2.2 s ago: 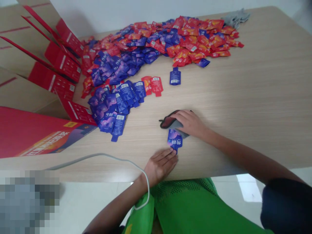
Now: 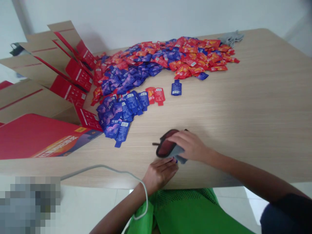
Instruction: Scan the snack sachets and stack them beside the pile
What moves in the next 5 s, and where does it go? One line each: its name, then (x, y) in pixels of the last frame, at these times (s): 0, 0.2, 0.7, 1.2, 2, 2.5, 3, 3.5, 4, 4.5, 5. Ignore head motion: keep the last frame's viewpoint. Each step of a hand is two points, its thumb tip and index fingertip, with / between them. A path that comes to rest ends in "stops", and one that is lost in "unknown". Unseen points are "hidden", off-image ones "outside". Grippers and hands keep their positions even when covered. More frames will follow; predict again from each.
purple snack sachet: (175, 159) (175, 159) (175, 159) (175, 159) (175, 159) (175, 138) (170, 131) (126, 104) (119, 104) (123, 104) (123, 104)
sunglasses with grey cloth: (171, 146) (174, 143) (171, 147) (174, 120) (176, 117) (204, 121) (204, 120) (203, 122) stops
left hand: (176, 171)/(179, 169) (176, 172)/(179, 168) (175, 171)/(178, 168) (175, 172)/(180, 168) (176, 171)/(179, 166) (185, 149)/(177, 135) (170, 141)/(171, 128) (126, 107)/(121, 103) (123, 108)/(118, 102) (127, 107)/(121, 104) (130, 109)/(124, 105)
right hand: (175, 149)/(167, 140) (173, 149)/(168, 140) (175, 152)/(168, 142) (175, 123)/(169, 115) (176, 121)/(171, 112) (201, 118)/(202, 110) (200, 116)/(202, 110) (200, 118)/(201, 112) (199, 120)/(199, 114) stops

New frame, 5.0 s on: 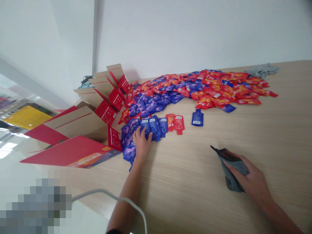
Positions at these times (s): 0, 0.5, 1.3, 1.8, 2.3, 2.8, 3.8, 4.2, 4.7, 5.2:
red snack sachet: hidden hidden hidden (205, 93) (196, 170) (192, 188) (189, 177) stops
sunglasses with grey cloth: (232, 169) (230, 168) (229, 165) (235, 162) (243, 160) (242, 161) (191, 157) (189, 160) (187, 184) (185, 204)
left hand: (151, 133)/(146, 128) (179, 129)/(177, 131) (207, 104)/(203, 100) (201, 94)/(203, 100) (200, 187)/(197, 176) (192, 222)/(194, 207) outside/(199, 228) stops
right hand: (227, 163)/(227, 154) (226, 162)/(226, 153) (224, 159)/(223, 150) (231, 155)/(232, 149) (239, 154)/(243, 149) (236, 155)/(241, 148) (193, 165)/(187, 153) (191, 164)/(184, 155) (188, 189)/(181, 179) (189, 209)/(180, 198)

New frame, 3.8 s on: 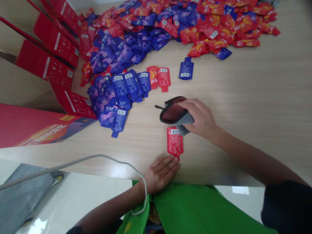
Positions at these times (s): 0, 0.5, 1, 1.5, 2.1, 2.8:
sunglasses with grey cloth: (176, 114) (173, 117) (170, 138) (169, 154) (168, 153) (168, 156)
right hand: (178, 122)/(172, 110) (175, 121)/(168, 113) (172, 142)/(165, 135) (172, 157)/(164, 150) (172, 153)/(164, 146) (172, 158)/(163, 150)

